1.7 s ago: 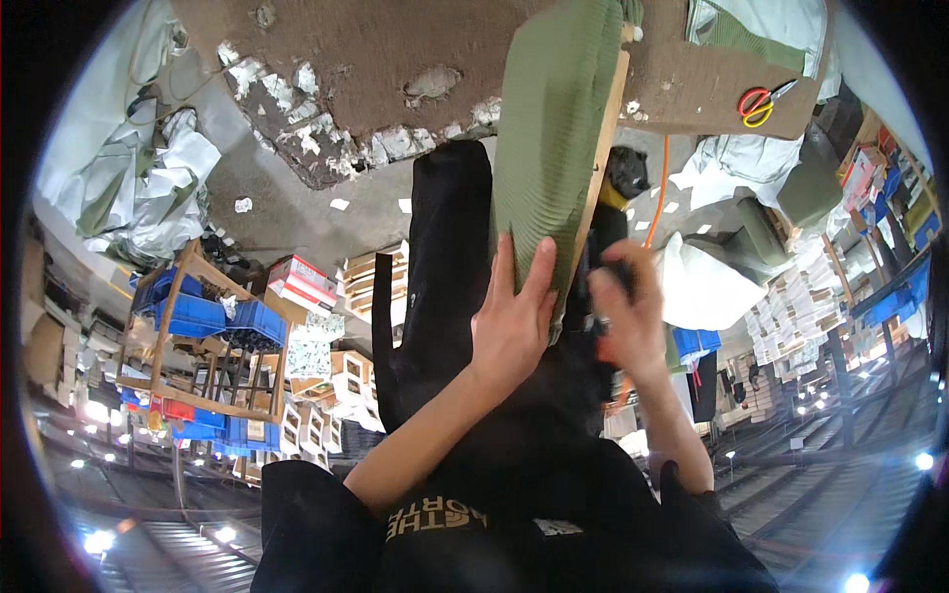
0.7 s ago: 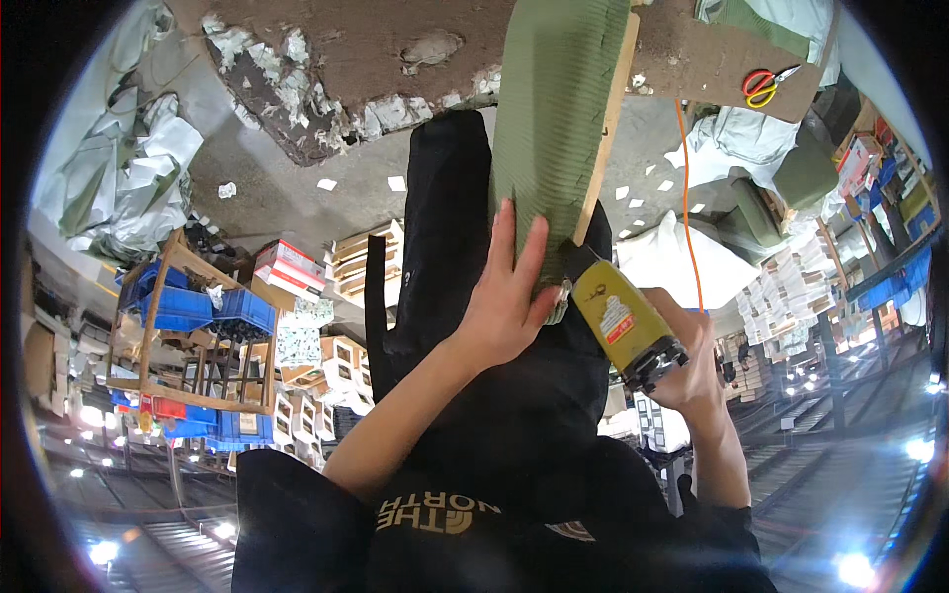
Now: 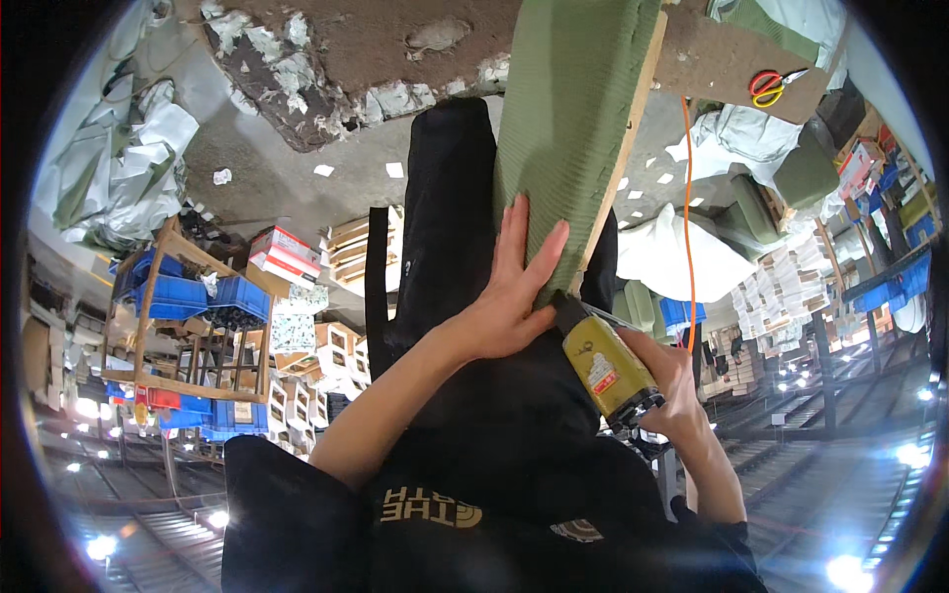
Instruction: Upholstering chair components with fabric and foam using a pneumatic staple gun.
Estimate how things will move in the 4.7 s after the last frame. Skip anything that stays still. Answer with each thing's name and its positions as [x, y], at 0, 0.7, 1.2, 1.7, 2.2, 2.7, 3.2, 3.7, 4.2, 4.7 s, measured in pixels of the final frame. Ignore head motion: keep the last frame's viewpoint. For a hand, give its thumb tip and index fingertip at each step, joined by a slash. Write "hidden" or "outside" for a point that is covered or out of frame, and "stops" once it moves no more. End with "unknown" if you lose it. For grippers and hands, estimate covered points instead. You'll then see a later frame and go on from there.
green upholstered panel: [575, 133] [602, 99] [577, 106] [648, 118] outside outside outside outside outside [886, 138]
yellow pneumatic staple gun: [608, 368] [712, 180] outside [720, 2] stops
left hand: [550, 308]/[563, 224] [572, 270]/[560, 190] [493, 92]/[514, 123] [589, 71]/[574, 89] [502, 85]/[503, 12] [472, 3]/outside outside [312, 47]/[314, 48] [323, 90]/[338, 75] unknown
right hand: [608, 387]/[619, 330] [691, 201]/[705, 195] [707, 10]/[725, 1] [685, 72]/[699, 72] [710, 84]/[712, 61] outside outside outside outside [828, 199]/[803, 146]

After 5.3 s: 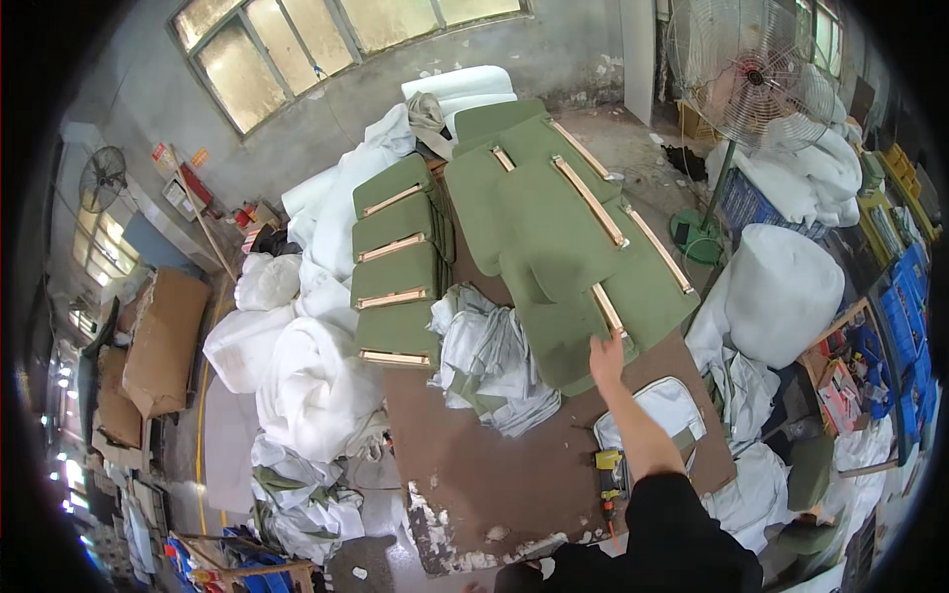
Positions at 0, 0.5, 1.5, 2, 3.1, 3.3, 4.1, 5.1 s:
foam-padded wooden frame: hidden hidden outside outside outside outside outside [487, 559]
left hand: [485, 579]/[483, 573] [458, 577]/[453, 572] outside outside outside outside outside [455, 568]/[449, 555]
right hand: [592, 343]/[613, 328] outside outside outside outside outside outside outside

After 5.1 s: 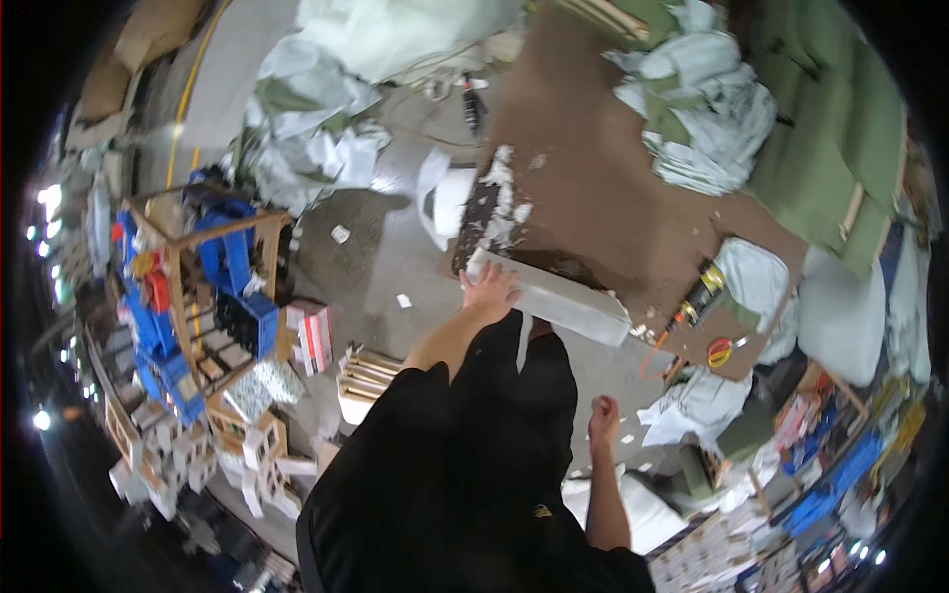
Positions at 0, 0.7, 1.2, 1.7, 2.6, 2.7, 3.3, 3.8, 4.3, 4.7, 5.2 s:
foam-padded wooden frame: [549, 296] [543, 291] [536, 295] [541, 303] [550, 290] [551, 290] [555, 297] [567, 297] [585, 308] stops
roll of white batting: [448, 200] [448, 200] [448, 200] [459, 199] [456, 211] [462, 214] [460, 233] [465, 221] [473, 225] [466, 221] [449, 213]
white batting strip: hidden hidden hidden [432, 174] [447, 261] [449, 261] [484, 289] [506, 329] [565, 315] [565, 299] [530, 295]
left hand: [520, 295]/[515, 272] [525, 292]/[515, 279] [445, 243]/[438, 230] [426, 208]/[420, 207] [449, 295]/[469, 279] [457, 305]/[482, 287] [469, 298]/[479, 269] [473, 280]/[491, 275] [500, 291]/[493, 280] [501, 281]/[491, 268] [412, 244]/[408, 233]
right hand: [594, 399]/[600, 397] [528, 285]/[534, 282] [536, 283]/[547, 287] [538, 287]/[551, 291] [520, 287]/[533, 268] [518, 289]/[531, 267] [519, 299]/[512, 288] [527, 385]/[530, 375] [646, 333]/[641, 336] [639, 308]/[632, 309] [637, 311]/[630, 315]

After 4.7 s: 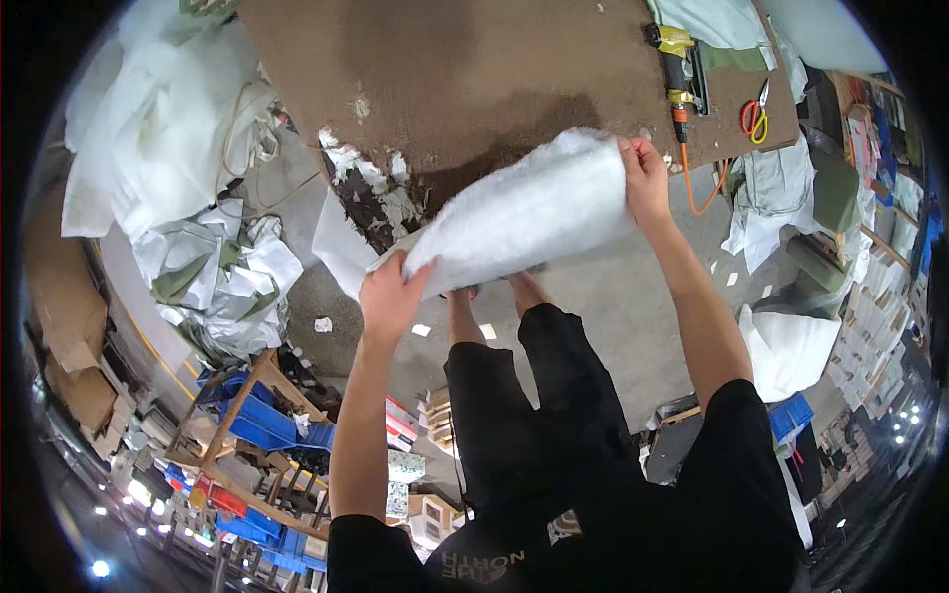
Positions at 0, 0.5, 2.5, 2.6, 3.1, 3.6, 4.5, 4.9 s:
foam-padded wooden frame: [512, 219] [512, 219] [374, 281] [361, 290] [362, 272] [530, 188] [540, 176] [530, 212]
white batting strip: [519, 215] [470, 250] [469, 265] [458, 270] [456, 261] [529, 226] [545, 231] [529, 282]
green fabric cover with pale lining: [718, 27] [718, 27] [718, 27] [718, 27] [718, 27] [718, 27] [693, 5] outside
left hand: [425, 266]/[407, 261] [310, 318]/[303, 309] [331, 366]/[326, 361] [330, 370]/[317, 362] [413, 282]/[394, 265] [504, 199]/[503, 187] [529, 205]/[528, 207] [564, 258]/[558, 244]
right hand: [621, 143]/[615, 151] [622, 149]/[620, 160] [406, 261]/[412, 240] [398, 260]/[401, 235] outside/[147, 580] unknown

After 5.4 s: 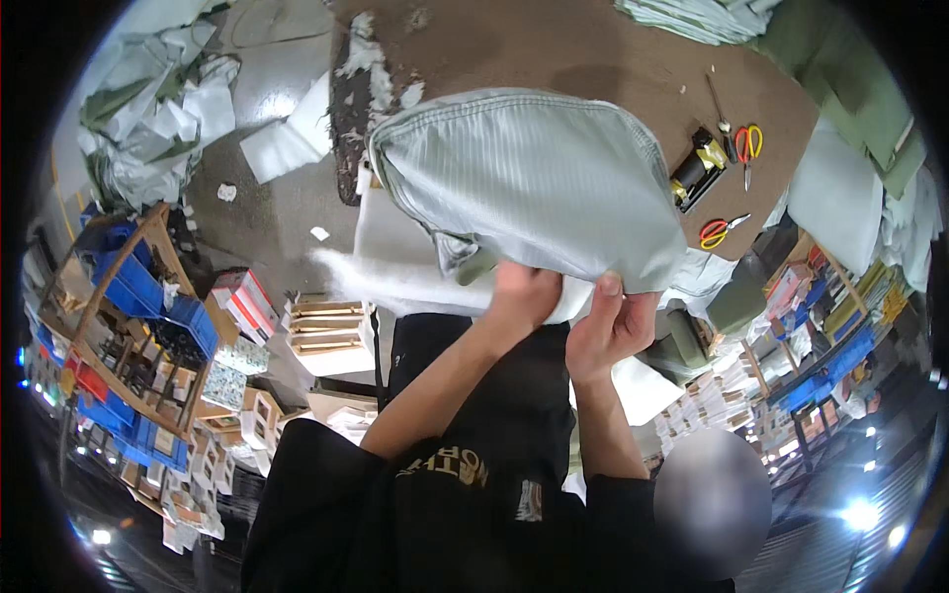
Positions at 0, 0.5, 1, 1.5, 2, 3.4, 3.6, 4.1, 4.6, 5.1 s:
foam-padded wooden frame: [408, 259] [584, 278] [584, 278] [584, 278] [584, 278] [422, 208] [455, 199] [563, 224] [596, 245] [587, 251]
white batting strip: [415, 288] [569, 303] [569, 303] [569, 303] [569, 303] hidden hidden [606, 246] [643, 257] [643, 266]
green fabric cover with pale lining: [526, 190] [462, 203] [311, 189] [462, 391] [436, 327] [435, 236] [447, 232] [471, 256] [461, 256] [464, 274]
left hand: [556, 251]/[554, 219] [439, 240]/[432, 214] [401, 270]/[393, 247] [398, 304]/[391, 284] [405, 292]/[404, 275] [393, 232]/[359, 218] [416, 238]/[375, 219] [482, 289]/[490, 259] [443, 298]/[453, 267] [431, 282]/[442, 250]
right hand: [613, 277]/[620, 257] [502, 257]/[515, 240] [443, 211]/[456, 196] [495, 358]/[501, 331] [446, 349]/[451, 322] [449, 251]/[453, 192] [478, 251]/[471, 196] [531, 324]/[549, 290] [473, 319]/[508, 296] [500, 345]/[509, 334]

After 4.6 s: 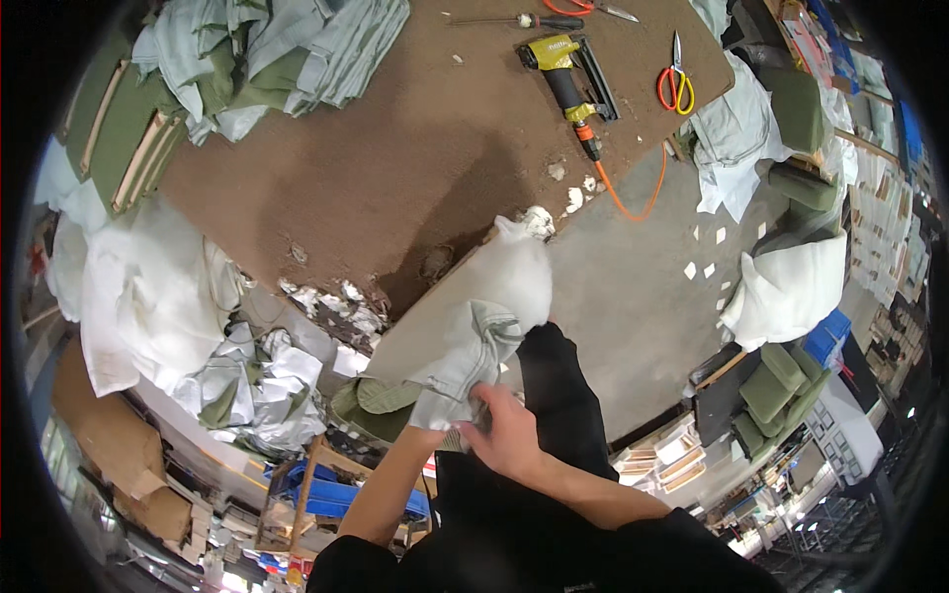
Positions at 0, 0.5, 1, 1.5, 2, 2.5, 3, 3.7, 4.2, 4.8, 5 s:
foam-padded wooden frame: [460, 314] [463, 318] [463, 297] [464, 297] [465, 314] [474, 300] [482, 317] [488, 310] [483, 314] [486, 284] [494, 268]
white batting strip: [504, 279] [511, 286] [522, 263] [516, 260] [518, 244] [518, 244] hidden hidden hidden hidden hidden
green fabric cover with pale lining: [452, 371] [466, 380] [452, 353] [447, 350] [453, 357] [473, 329] [482, 323] [489, 319] [484, 321] [489, 283] [493, 272]
left hand: [481, 401]/[477, 370] [468, 394]/[465, 362] [473, 362]/[465, 328] [491, 354]/[477, 321] [484, 371]/[474, 347] [501, 273]/[494, 261] [517, 243]/[504, 252] [497, 236]/[483, 249] [488, 223]/[475, 242] [448, 220]/[455, 236] [487, 299]/[462, 269]
right hand: [457, 426]/[474, 389] [481, 435]/[476, 426] [486, 386]/[504, 342] [498, 345]/[515, 323] [525, 314]/[524, 282] [503, 278]/[505, 256] [538, 257]/[526, 254] [528, 247]/[523, 252] [525, 244]/[516, 250] [533, 281]/[524, 259] [499, 308]/[476, 290]

